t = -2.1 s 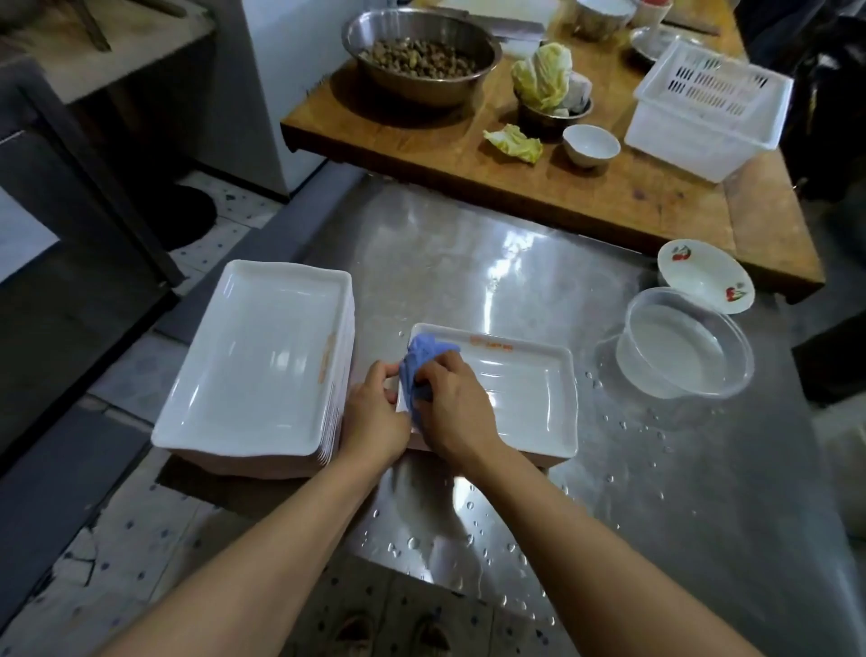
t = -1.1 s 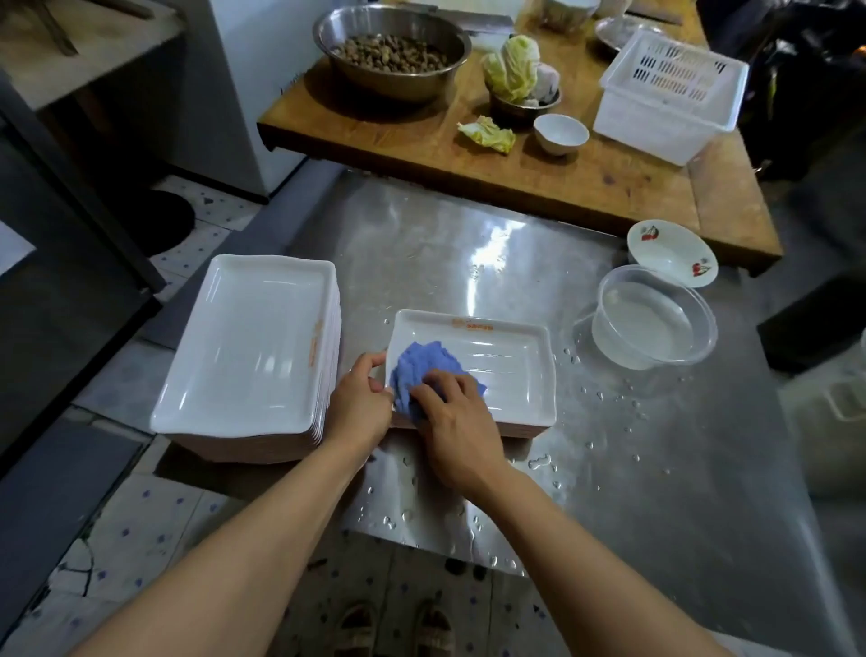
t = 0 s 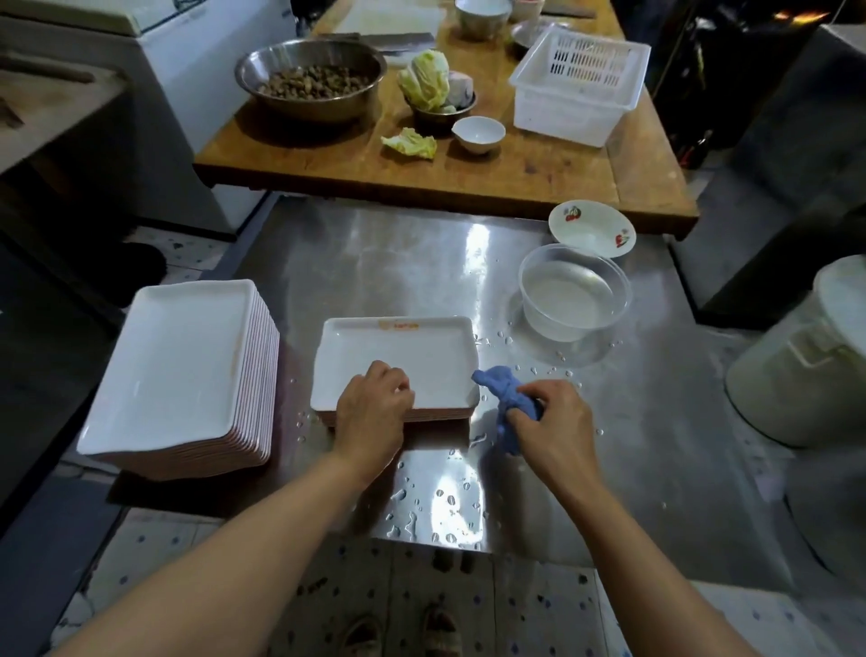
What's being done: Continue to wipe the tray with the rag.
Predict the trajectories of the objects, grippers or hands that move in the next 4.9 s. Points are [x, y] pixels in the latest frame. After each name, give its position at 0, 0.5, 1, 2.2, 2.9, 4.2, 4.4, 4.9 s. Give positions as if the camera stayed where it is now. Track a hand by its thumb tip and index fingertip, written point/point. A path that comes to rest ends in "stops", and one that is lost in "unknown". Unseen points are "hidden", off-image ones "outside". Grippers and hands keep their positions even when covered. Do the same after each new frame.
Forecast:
blue rag: [506, 398] [518, 370] [388, 160] [542, 269] [393, 134] [356, 201] [396, 199] [387, 269]
red and white rectangular tray: [395, 363] [393, 325] [379, 307] [429, 271] [444, 283] [410, 252] [347, 263] [247, 293]
left hand: [380, 427]/[400, 415] [394, 318]/[388, 306] [334, 265]/[338, 256] [357, 240]/[298, 160] [381, 252]/[376, 136] [305, 214]/[331, 208] [243, 220]/[267, 213] [109, 281]/[142, 268]
right hand: [516, 395]/[509, 415] [520, 357]/[522, 354] [380, 182]/[387, 118] [514, 311]/[550, 226] [424, 188]/[405, 97] [308, 263]/[314, 176] [388, 241]/[402, 168] [391, 246]/[385, 257]

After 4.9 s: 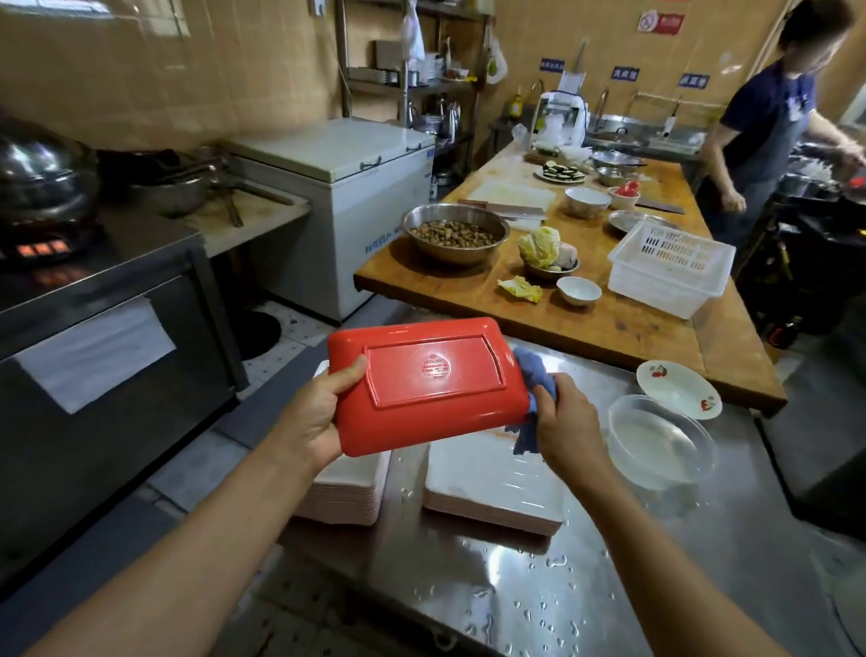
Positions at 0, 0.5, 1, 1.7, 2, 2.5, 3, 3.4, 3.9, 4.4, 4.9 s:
blue rag: [533, 390] [476, 396] [488, 418] [534, 435] [555, 443] [533, 453] [448, 433] [442, 481] [520, 494] [476, 446] [545, 497]
red and white rectangular tray: [428, 383] [343, 402] [341, 426] [341, 417] stops
left hand: [374, 361]/[383, 356] [327, 423]/[347, 406] [303, 509]/[339, 478] [406, 479]/[401, 447] [442, 462]/[433, 431] [421, 469]/[435, 450] [428, 472]/[436, 437] [447, 451]/[451, 454] [430, 468]/[437, 446] [431, 469]/[436, 444] [430, 468]/[430, 452]
right hand: [541, 376]/[532, 381] [483, 382]/[474, 374] [493, 408]/[485, 398] [536, 431]/[533, 419] [554, 454]/[560, 439] [535, 459]/[539, 446] [454, 438]/[453, 419] [450, 487]/[437, 477] [539, 541]/[531, 528] [476, 471]/[476, 449] [566, 514]/[553, 516]

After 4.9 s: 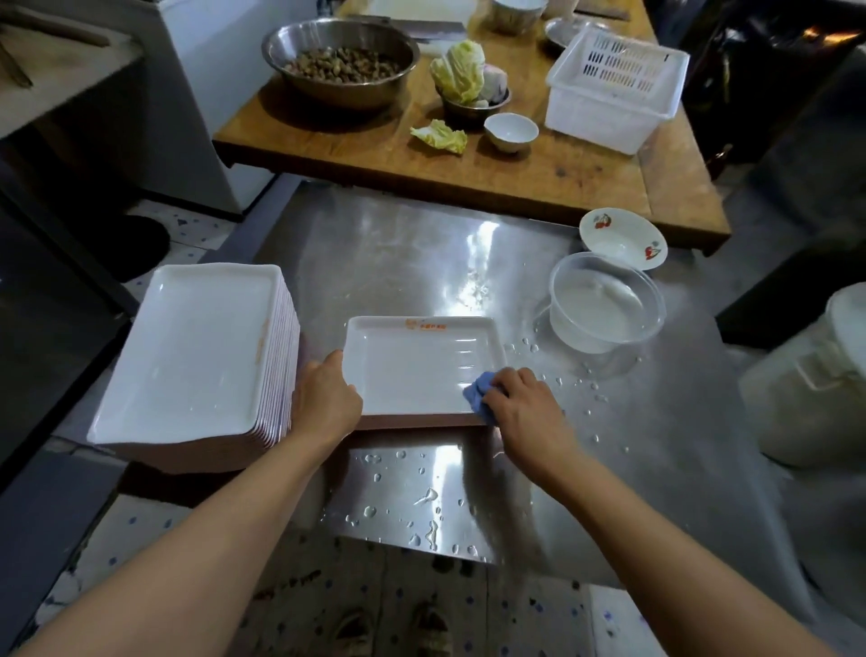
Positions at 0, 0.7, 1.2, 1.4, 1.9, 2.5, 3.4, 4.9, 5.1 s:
blue rag: [482, 393] [540, 398] [561, 391] [576, 372] [450, 197] [556, 180] [655, 344] [637, 302] [559, 303]
red and white rectangular tray: [422, 366] [422, 366] [428, 353] [431, 334] [414, 324] [456, 302] [515, 328] [495, 262] [516, 265]
left hand: [345, 383]/[343, 363] [403, 434]/[421, 407] [410, 406]/[430, 394] [435, 341]/[428, 331] [383, 298]/[385, 284] [403, 260]/[403, 241] [519, 267]/[502, 140] [431, 234]/[426, 220] [431, 225]/[440, 222]
right hand: [506, 408]/[493, 411] [556, 397]/[540, 393] [571, 387]/[560, 382] [581, 345]/[574, 340] [429, 212]/[435, 114] [560, 167]/[571, 92] [606, 363]/[644, 260] [608, 333]/[651, 238] [485, 352]/[507, 255]

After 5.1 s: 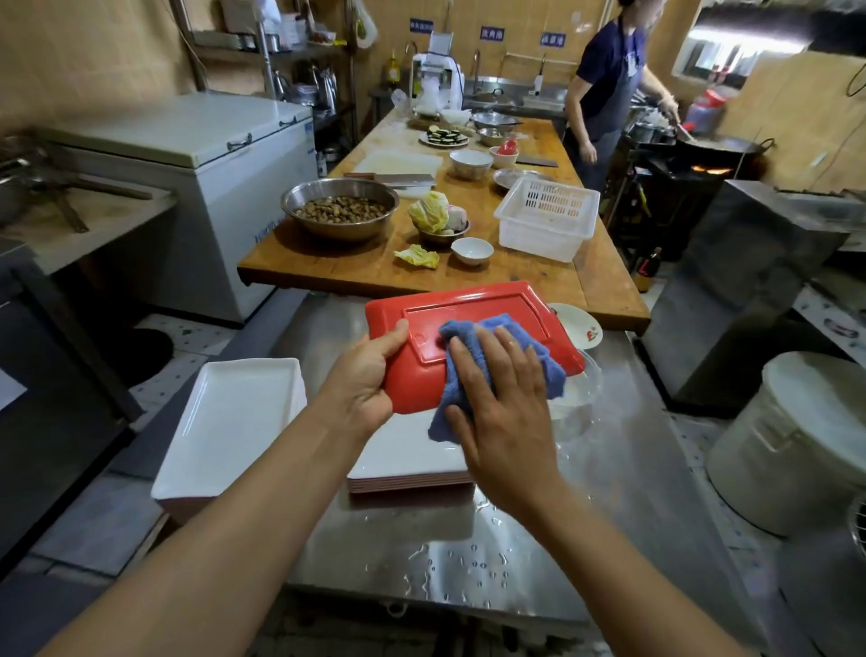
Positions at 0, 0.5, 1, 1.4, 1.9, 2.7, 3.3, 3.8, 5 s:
blue rag: [490, 363] [450, 328] [438, 351] [387, 370] [383, 390] [413, 401] [447, 429] [430, 411] [424, 462]
red and white rectangular tray: [471, 345] [401, 355] [335, 369] [221, 379] [221, 434] [231, 421] stops
left hand: [412, 322]/[418, 320] [354, 332]/[364, 317] [257, 357]/[267, 343] [207, 393]/[217, 379] [200, 498]/[221, 486] [293, 458]/[279, 438] [343, 457]/[347, 431] [344, 461]/[353, 424] [353, 459]/[356, 429]
right hand: [449, 397]/[457, 337] [441, 337]/[447, 289] [439, 346]/[428, 338] [389, 353]/[385, 331] [384, 380]/[377, 360] [418, 393]/[414, 371] [441, 440]/[445, 424] [430, 410]/[434, 405] [438, 471]/[426, 467]

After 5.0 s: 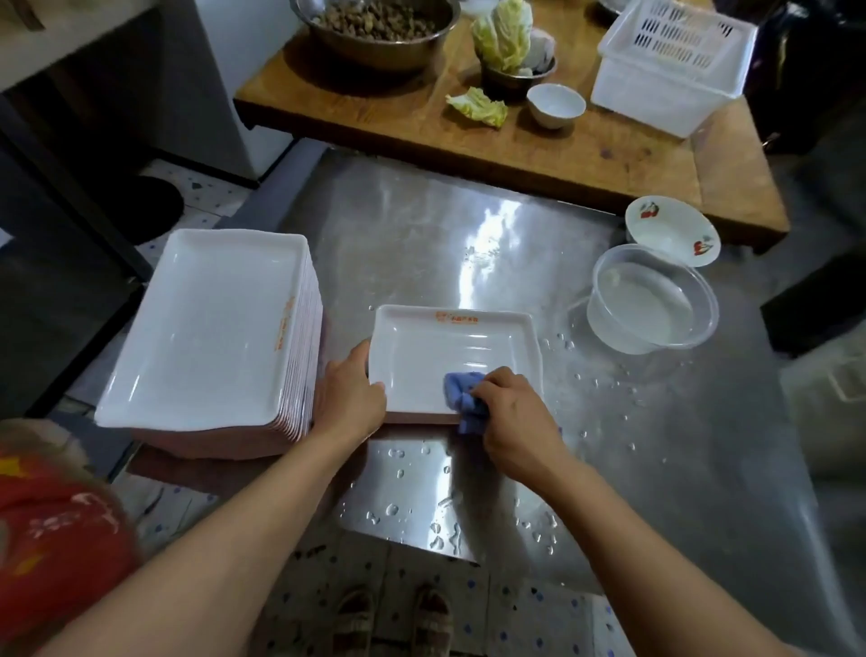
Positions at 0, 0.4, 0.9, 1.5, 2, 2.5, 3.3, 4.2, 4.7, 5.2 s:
blue rag: [467, 398] [492, 334] [416, 374] [543, 405] [597, 421] [617, 415] [515, 174] [747, 382] [864, 395] [644, 190]
red and white rectangular tray: [453, 362] [453, 362] [453, 362] [453, 362] [453, 362] [461, 343] [469, 335] [596, 278] [638, 334] [614, 328]
left hand: [376, 382]/[382, 342] [370, 381]/[380, 338] [375, 383]/[382, 341] [379, 379]/[367, 340] [447, 402]/[458, 360] [447, 397]/[474, 374] [465, 293]/[473, 246] [566, 263]/[555, 220] [636, 319]/[683, 159] [628, 306]/[588, 158]
right hand: [484, 413]/[469, 405] [506, 362]/[505, 345] [430, 399]/[413, 371] [568, 411]/[553, 397] [617, 426]/[595, 425] [634, 411]/[619, 429] [534, 178]/[521, 61] [702, 360]/[799, 261] [760, 397]/[852, 282] [669, 215]/[646, 53]

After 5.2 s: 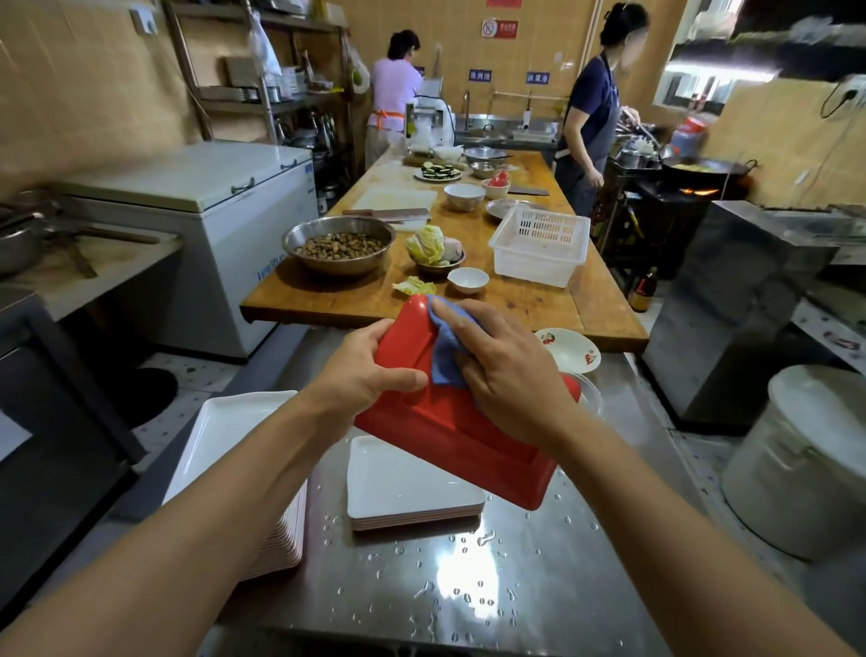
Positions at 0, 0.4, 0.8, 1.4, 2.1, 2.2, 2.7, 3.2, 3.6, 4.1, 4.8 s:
blue rag: [449, 341] [518, 356] [513, 393] [400, 389] [398, 403] [387, 397] [367, 423] [379, 437] [405, 444] [451, 451] [441, 440]
red and white rectangular tray: [460, 404] [448, 379] [442, 380] [420, 397] [288, 415] [253, 411] [217, 454] [233, 463] stops
left hand: [437, 387]/[430, 331] [402, 371]/[399, 335] [394, 364]/[394, 354] [361, 383]/[378, 375] [218, 415]/[224, 397] [192, 413]/[195, 388] [191, 526]/[216, 493] [204, 558]/[232, 509] [281, 512]/[257, 487] [358, 494]/[345, 473] [350, 511]/[357, 458]
right hand: [460, 350]/[436, 295] [524, 369]/[510, 321] [510, 418]/[508, 370] [384, 403]/[377, 351] [407, 402]/[388, 394] [399, 397]/[380, 383] [377, 417]/[360, 400] [390, 431]/[374, 416] [414, 438]/[400, 424] [452, 466]/[452, 441] [445, 451]/[444, 437]

